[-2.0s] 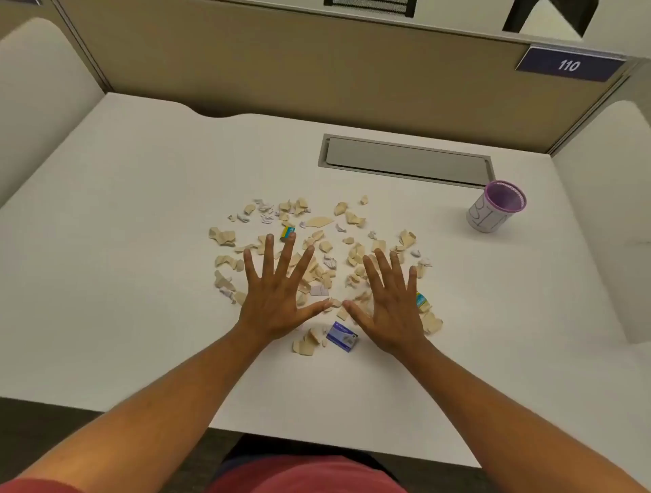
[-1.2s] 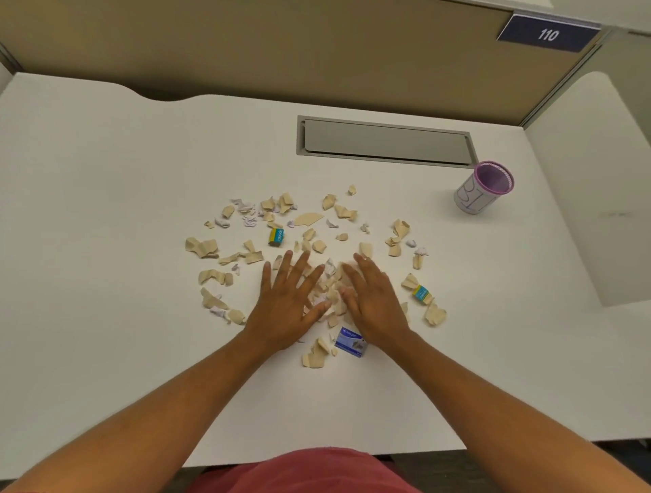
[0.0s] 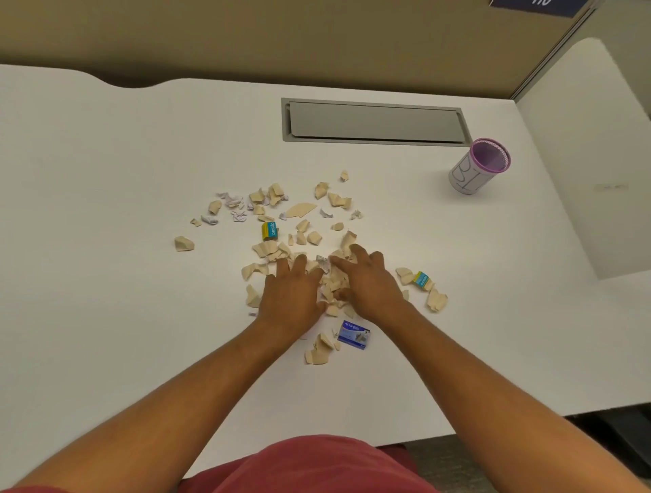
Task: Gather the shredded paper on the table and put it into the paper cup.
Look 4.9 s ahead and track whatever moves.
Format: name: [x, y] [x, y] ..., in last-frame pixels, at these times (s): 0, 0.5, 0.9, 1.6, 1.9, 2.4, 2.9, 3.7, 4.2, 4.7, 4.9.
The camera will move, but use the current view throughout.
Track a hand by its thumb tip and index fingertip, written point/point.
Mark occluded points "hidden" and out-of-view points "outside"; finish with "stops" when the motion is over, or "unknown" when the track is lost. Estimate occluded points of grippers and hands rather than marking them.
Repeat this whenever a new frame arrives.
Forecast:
shredded paper scraps: [328, 283] [334, 263] [406, 228] [488, 151] [489, 157] [517, 148] [389, 287] [385, 296] [366, 303] [352, 288] [345, 286]
left hand: [323, 299]/[317, 269] [313, 267]/[311, 258] [391, 233]/[383, 228] [469, 170]/[459, 165] [475, 166]/[465, 160] [514, 158]/[501, 142] [496, 152]/[499, 146] [366, 301]/[359, 282] [326, 305]/[315, 279] [316, 300]/[302, 273] [339, 314]/[328, 261]
right hand: [338, 290]/[332, 254] [359, 267]/[351, 270] [422, 228]/[415, 227] [484, 162]/[486, 155] [487, 155]/[489, 144] [548, 156]/[540, 161] [511, 205]/[503, 202] [433, 293]/[433, 290] [399, 316]/[397, 295] [370, 304]/[378, 261] [348, 311]/[359, 262]

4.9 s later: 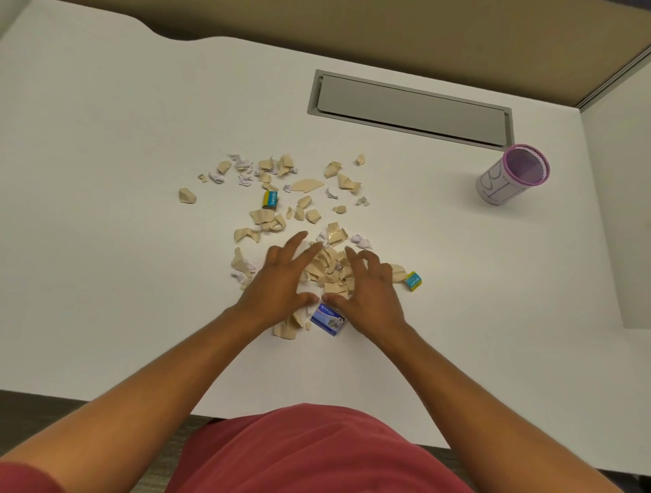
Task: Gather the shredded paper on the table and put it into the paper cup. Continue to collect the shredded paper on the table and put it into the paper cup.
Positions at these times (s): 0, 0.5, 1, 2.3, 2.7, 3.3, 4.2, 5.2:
shredded paper scraps: [328, 268] [340, 268] [415, 229] [525, 170] [525, 170] [332, 252] [308, 297] [312, 244]
left hand: [318, 295]/[318, 240] [327, 262]/[330, 254] [400, 220]/[394, 216] [559, 125]/[519, 141] [496, 155]/[490, 161] [338, 264]/[339, 247] [305, 305]/[298, 292] [292, 268]/[275, 222]
right hand: [327, 294]/[351, 248] [361, 277]/[350, 271] [425, 234]/[423, 228] [544, 157]/[554, 151] [528, 189]/[527, 179] [392, 276]/[386, 271] [316, 306]/[320, 286] [346, 273]/[363, 247]

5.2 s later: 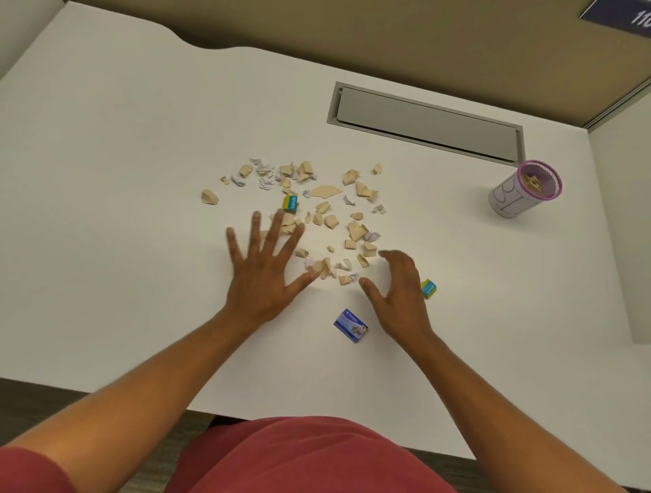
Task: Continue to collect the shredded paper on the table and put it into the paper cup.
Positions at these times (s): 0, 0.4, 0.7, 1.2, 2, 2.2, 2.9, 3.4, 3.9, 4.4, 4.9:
shredded paper scraps: [331, 249] [322, 240] [323, 244] [324, 243] [320, 244] [318, 251] [319, 250] [317, 252] [318, 258] [371, 245] [535, 195]
left hand: [312, 271]/[296, 225] [327, 268]/[312, 231] [312, 267]/[292, 223] [275, 270]/[272, 236] [297, 241]/[327, 218] [283, 253]/[307, 230] [289, 274]/[312, 215] [297, 271]/[304, 221] [307, 253]/[314, 238] [351, 238]/[349, 232] [509, 191]/[512, 184]
right hand: [365, 278]/[381, 253] [334, 254]/[351, 230] [344, 248]/[361, 219] [340, 282]/[365, 242] [306, 266]/[326, 239] [325, 269]/[335, 244] [313, 267]/[357, 224] [324, 271]/[343, 234] [334, 274]/[326, 265] [389, 247]/[388, 244] [543, 200]/[546, 196]

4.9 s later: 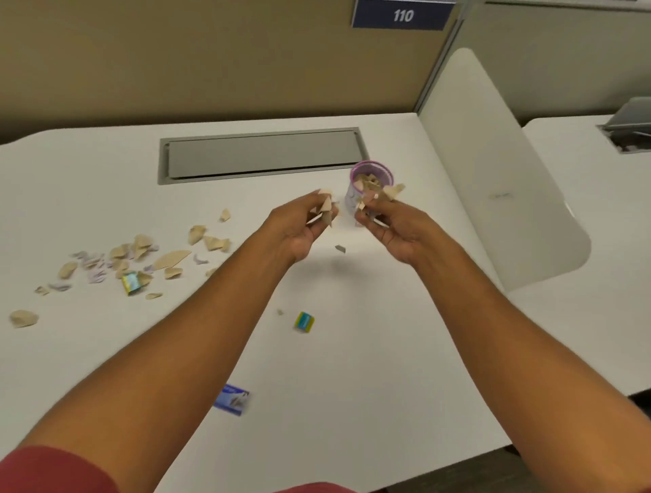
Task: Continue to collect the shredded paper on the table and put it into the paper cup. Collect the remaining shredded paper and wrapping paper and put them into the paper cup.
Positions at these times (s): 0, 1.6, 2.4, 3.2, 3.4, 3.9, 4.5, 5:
shredded paper scraps: [351, 203] [366, 182] [363, 180] [142, 263] [142, 263] [204, 339] [191, 321] [197, 305]
left hand: [329, 206]/[330, 199] [146, 379]/[108, 368] [158, 378]/[112, 365] [158, 378]/[112, 365] [158, 379]/[110, 364] [154, 377]/[104, 365] [156, 376]/[107, 363] [183, 327]/[179, 315]
right hand: [363, 204]/[363, 200] [371, 187]/[368, 176] [375, 192]/[379, 182] [327, 273]/[330, 266] [290, 304]/[291, 303] [216, 343]/[203, 337] [176, 328]/[183, 299] [188, 312]/[192, 287]

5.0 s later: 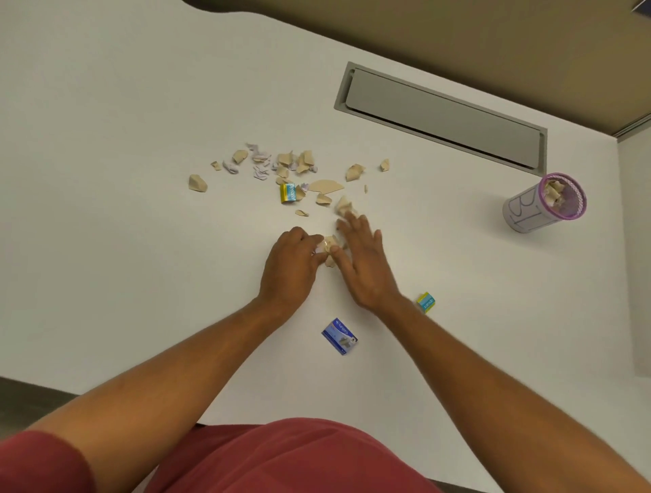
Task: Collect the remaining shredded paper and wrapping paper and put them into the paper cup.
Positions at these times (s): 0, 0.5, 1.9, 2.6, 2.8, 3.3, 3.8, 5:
shredded paper scraps: [333, 239] [333, 242] [321, 255] [378, 257] [390, 262] [540, 232] [571, 194] [295, 170]
left hand: [321, 254]/[319, 242] [329, 272]/[318, 216] [293, 271]/[289, 231] [315, 277]/[311, 268] [321, 262]/[318, 263] [528, 216]/[521, 215] [566, 182]/[558, 181] [293, 196]/[295, 192]
right hand: [335, 244]/[340, 222] [323, 259]/[340, 211] [339, 280]/[322, 258] [378, 252]/[379, 245] [388, 258]/[387, 249] [530, 224]/[533, 218] [590, 192]/[583, 183] [399, 208]/[392, 195]

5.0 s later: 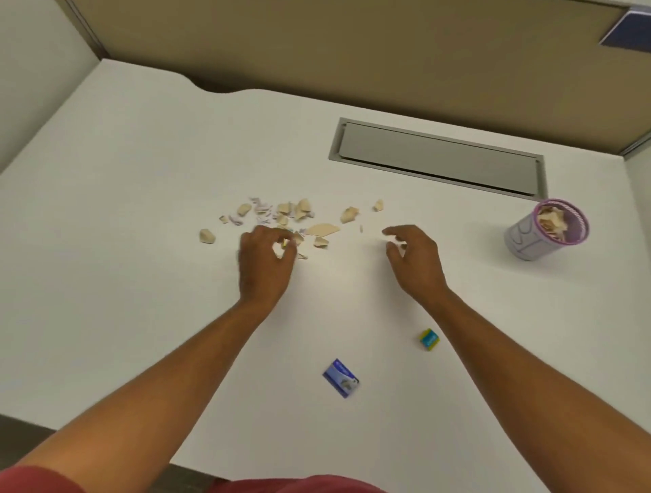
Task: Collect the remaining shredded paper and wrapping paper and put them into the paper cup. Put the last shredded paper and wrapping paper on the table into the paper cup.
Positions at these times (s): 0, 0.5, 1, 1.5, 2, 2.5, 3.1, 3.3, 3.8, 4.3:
shredded paper scraps: [290, 219] [280, 215] [277, 214] [274, 216] [283, 228] [325, 215] [564, 222] [584, 221] [594, 216] [574, 219]
left hand: [289, 242]/[291, 238] [246, 224]/[247, 201] [264, 242]/[261, 183] [269, 240]/[274, 197] [276, 227]/[275, 234] [320, 216]/[318, 213] [548, 228]/[537, 221] [567, 224]/[552, 214] [578, 222]/[561, 208] [483, 225]/[478, 218]
right hand: [392, 246]/[385, 233] [329, 222]/[341, 201] [304, 263]/[312, 200] [299, 240]/[286, 203] [308, 239]/[303, 240] [351, 228]/[349, 224] [562, 226]/[561, 224] [586, 213]/[584, 211] [577, 215]/[582, 209] [572, 224]/[567, 202]

